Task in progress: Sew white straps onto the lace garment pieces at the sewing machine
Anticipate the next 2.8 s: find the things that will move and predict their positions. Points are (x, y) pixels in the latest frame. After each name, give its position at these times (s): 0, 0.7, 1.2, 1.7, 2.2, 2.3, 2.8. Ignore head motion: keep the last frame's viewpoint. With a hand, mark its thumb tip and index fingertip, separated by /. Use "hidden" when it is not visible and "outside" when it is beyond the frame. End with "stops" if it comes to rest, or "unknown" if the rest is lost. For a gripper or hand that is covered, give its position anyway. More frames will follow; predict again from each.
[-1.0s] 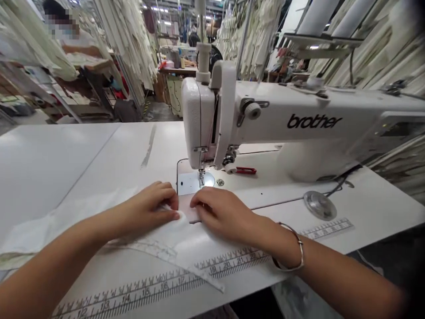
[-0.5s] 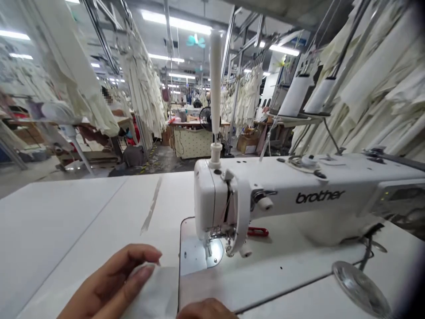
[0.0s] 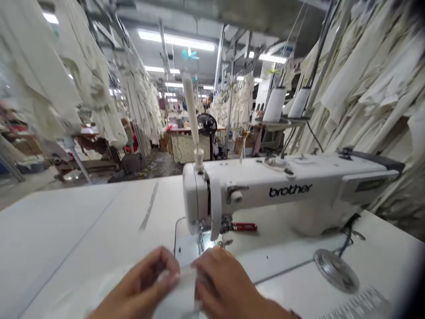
white lace garment piece with strap: (174, 300) (129, 284) (104, 305) (125, 286) (122, 294) (124, 290) (125, 287)
right hand: (197, 279)/(191, 265) (194, 277)/(193, 271) (193, 279)/(183, 270) (198, 284)/(186, 257) stops

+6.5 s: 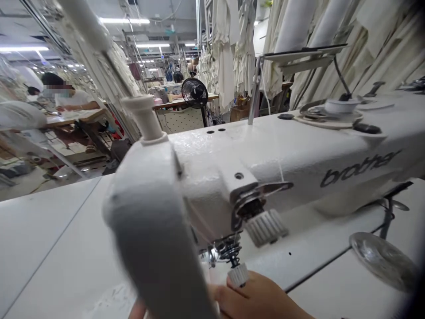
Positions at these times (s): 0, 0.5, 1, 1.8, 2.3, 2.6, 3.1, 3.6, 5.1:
white lace garment piece with strap: (113, 303) (132, 279) (117, 311) outside outside outside outside outside outside
right hand: (207, 306)/(209, 318) (206, 289)/(202, 288) (216, 301)/(206, 287) (215, 283)/(215, 280) (217, 294)/(217, 292) (220, 293)/(213, 284) (219, 297)/(206, 276) (216, 287)/(209, 279) (231, 300)/(222, 307)

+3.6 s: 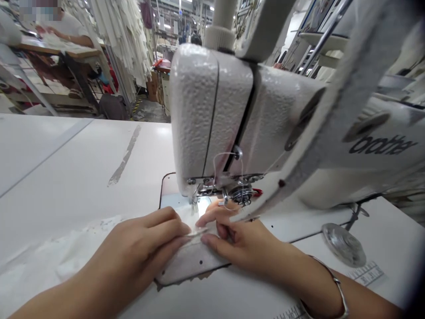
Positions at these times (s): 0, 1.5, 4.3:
white lace garment piece with strap: (83, 248) (100, 243) (91, 229)
left hand: (179, 235)/(190, 236) (186, 255)/(195, 254) (189, 218)/(192, 221)
right hand: (205, 237)/(197, 231) (216, 249)/(206, 253) (208, 217)/(210, 222)

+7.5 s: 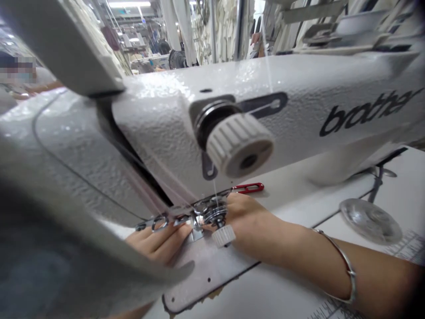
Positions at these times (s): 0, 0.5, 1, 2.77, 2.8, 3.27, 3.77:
white lace garment piece with strap: (123, 232) (112, 233) (115, 234) (75, 293) (71, 297) hidden hidden
left hand: (191, 238)/(195, 225) (176, 234)/(188, 228) (178, 228)/(185, 228) (181, 236)/(188, 234) (180, 237)/(187, 235) unknown

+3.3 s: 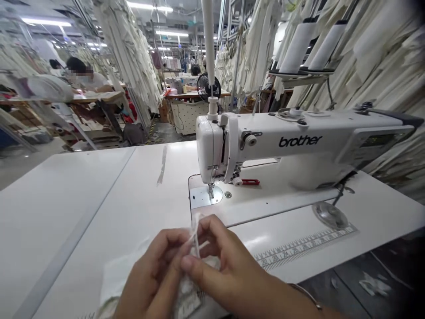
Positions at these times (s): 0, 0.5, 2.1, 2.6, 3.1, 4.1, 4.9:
white lace garment piece with strap: (183, 288) outside outside (201, 317) outside outside outside
left hand: (187, 248)/(186, 243) (169, 315)/(176, 311) unknown
right hand: (185, 273)/(191, 248) (196, 302)/outside (183, 294)/(175, 299) (200, 283)/(188, 282) (201, 285)/(194, 286) (206, 290)/(207, 298) (204, 299)/(206, 298)

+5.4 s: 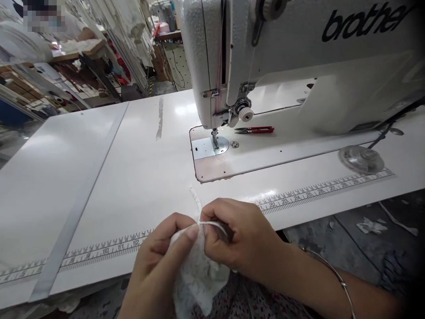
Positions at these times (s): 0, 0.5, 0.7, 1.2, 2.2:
white lace garment piece with strap: (198, 269) (200, 255) (205, 254) stops
left hand: (197, 228)/(197, 241) (197, 221)/(196, 236) (200, 228)/(199, 240) (208, 231)/(199, 241) (210, 228)/(202, 237)
right hand: (207, 229)/(206, 232) (213, 228)/(202, 223) (209, 227)/(204, 227) (212, 224)/(210, 230) (214, 218)/(211, 226)

